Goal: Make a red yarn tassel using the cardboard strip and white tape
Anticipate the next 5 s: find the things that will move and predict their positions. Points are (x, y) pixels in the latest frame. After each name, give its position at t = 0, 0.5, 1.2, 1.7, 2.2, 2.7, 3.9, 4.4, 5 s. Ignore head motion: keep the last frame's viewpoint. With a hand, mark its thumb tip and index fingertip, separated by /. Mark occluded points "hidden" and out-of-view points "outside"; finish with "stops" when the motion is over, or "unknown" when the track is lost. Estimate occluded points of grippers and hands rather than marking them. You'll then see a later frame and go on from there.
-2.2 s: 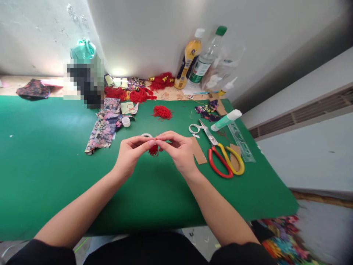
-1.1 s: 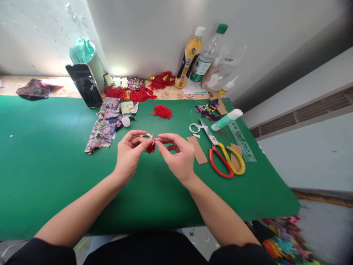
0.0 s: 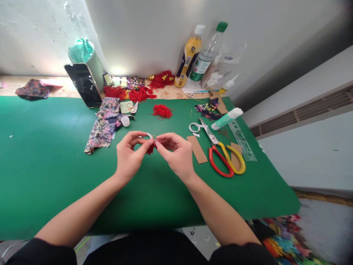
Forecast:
small red yarn tassel: (151, 147) (151, 146) (148, 146) (151, 144) (152, 145) (150, 143) (150, 140) (149, 143) (147, 146)
left hand: (155, 140)/(147, 136) (155, 140)/(149, 137) (149, 138)/(153, 141) (152, 139)/(147, 134) (150, 135)/(148, 133) (156, 141)/(148, 135) (156, 141)/(152, 138) (153, 138)/(146, 135) (152, 138)/(148, 138)
right hand: (154, 143)/(155, 140) (153, 142)/(156, 141) (155, 141)/(158, 140) (157, 141)/(157, 141) (156, 140)/(157, 140) (156, 141)/(157, 141) (159, 139)/(160, 139) (160, 137)/(162, 137) (163, 135)/(164, 135)

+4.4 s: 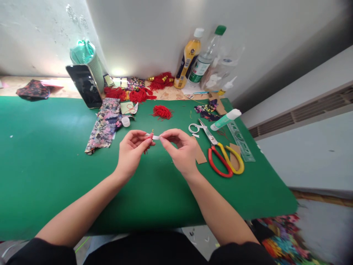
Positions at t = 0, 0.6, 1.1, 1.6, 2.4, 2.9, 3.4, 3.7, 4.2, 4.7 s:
small red yarn tassel: (149, 143) (147, 146) (146, 146) (147, 147) (148, 148) (151, 148) (156, 148) stops
short white tape backing strip: (156, 138) (157, 137) (159, 138) (172, 128) (195, 128) stops
left hand: (154, 138)/(146, 135) (152, 138)/(148, 138) (153, 138)/(148, 139) (153, 139)/(149, 139) (154, 140)/(150, 141) (158, 141)/(152, 142) (161, 144)/(157, 146) (162, 143)/(157, 147) (161, 141)/(157, 146) (159, 140)/(155, 146)
right hand: (160, 137)/(162, 138) (163, 136)/(164, 136) (164, 135)/(167, 135) (176, 127)/(179, 126) (197, 127)/(195, 124) (166, 132)/(164, 130) (161, 137)/(162, 136) stops

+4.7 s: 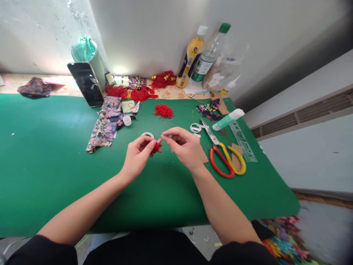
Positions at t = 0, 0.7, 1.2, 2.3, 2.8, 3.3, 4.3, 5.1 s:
small red yarn tassel: (156, 147) (157, 146) (158, 147) (159, 147) (147, 137) stops
thin gold thread: hidden hidden hidden hidden hidden hidden (199, 116) (162, 143)
left hand: (161, 140)/(157, 145) (158, 142)/(160, 143) (163, 145)/(167, 150) (165, 147)/(169, 156) (157, 136)/(157, 146) (158, 138)/(158, 147) (156, 137)/(157, 147) (156, 136)/(158, 145)
right hand: (162, 136)/(162, 137) (162, 139)/(162, 139) (162, 138)/(163, 138) (163, 138)/(164, 138) (283, 121)/(272, 121) (228, 133)/(233, 140) (200, 119)/(197, 115) (160, 139)/(161, 135)

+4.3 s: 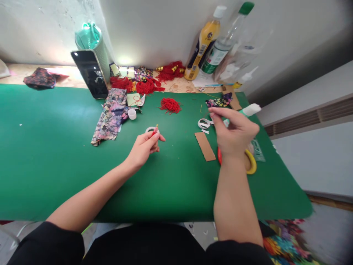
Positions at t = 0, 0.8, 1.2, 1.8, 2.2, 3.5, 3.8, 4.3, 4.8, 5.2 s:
small red yarn tassel: (154, 133) (153, 134) (154, 134) (156, 135) (162, 139) (163, 143) stops
thin gold thread: (210, 110) (168, 138) (172, 128) (170, 131) (167, 136) (169, 139) stops
left hand: (163, 132)/(163, 141) (162, 131)/(164, 139) (164, 131)/(164, 141) (166, 134)/(165, 143) (170, 139)/(169, 148) (172, 142)/(172, 153) (173, 145)/(170, 159) (172, 148)/(166, 161) (171, 149)/(166, 163) (173, 147)/(168, 161)
right hand: (211, 113)/(208, 109) (166, 134)/(167, 129) (174, 126)/(170, 127) (173, 130)/(171, 133) (170, 134)/(170, 138) (170, 137)/(168, 140) (171, 138)/(169, 142) (170, 141)/(167, 140) (170, 142)/(171, 144) (169, 141)/(171, 142)

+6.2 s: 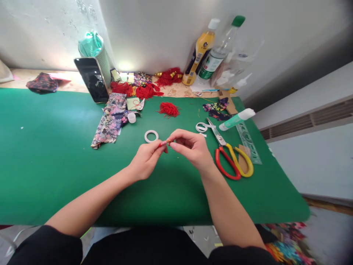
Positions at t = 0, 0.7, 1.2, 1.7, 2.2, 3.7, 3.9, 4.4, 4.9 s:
small red yarn tassel: (162, 144) (162, 144) (157, 139) (160, 141) (160, 141) (160, 142) (162, 143) (161, 143) (162, 145)
thin gold thread: (168, 142) (167, 140) (163, 134) (165, 138) (165, 139) (165, 137) (166, 140) stops
right hand: (168, 143)/(168, 143) (168, 141)/(166, 142) (170, 134)/(170, 134) (172, 140)/(164, 139) (169, 140)/(167, 141) (168, 139)/(170, 139) (164, 141)/(169, 141) (167, 140)/(166, 144) (166, 140)/(164, 145)

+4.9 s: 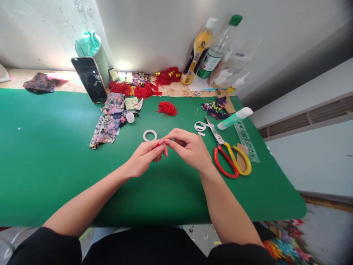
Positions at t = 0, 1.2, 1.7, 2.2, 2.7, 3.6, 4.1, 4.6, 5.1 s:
small red yarn tassel: (161, 144) (161, 146) (159, 142) (157, 140) (157, 138) (157, 137) (158, 137) (158, 140) (161, 143)
left hand: (166, 144)/(165, 156) (156, 147)/(153, 151) (156, 143)/(151, 147) (155, 141)/(154, 149) (158, 141)/(157, 151) (158, 140)/(152, 151) (159, 141)/(149, 150) (158, 142)/(146, 151) (160, 146)/(147, 153)

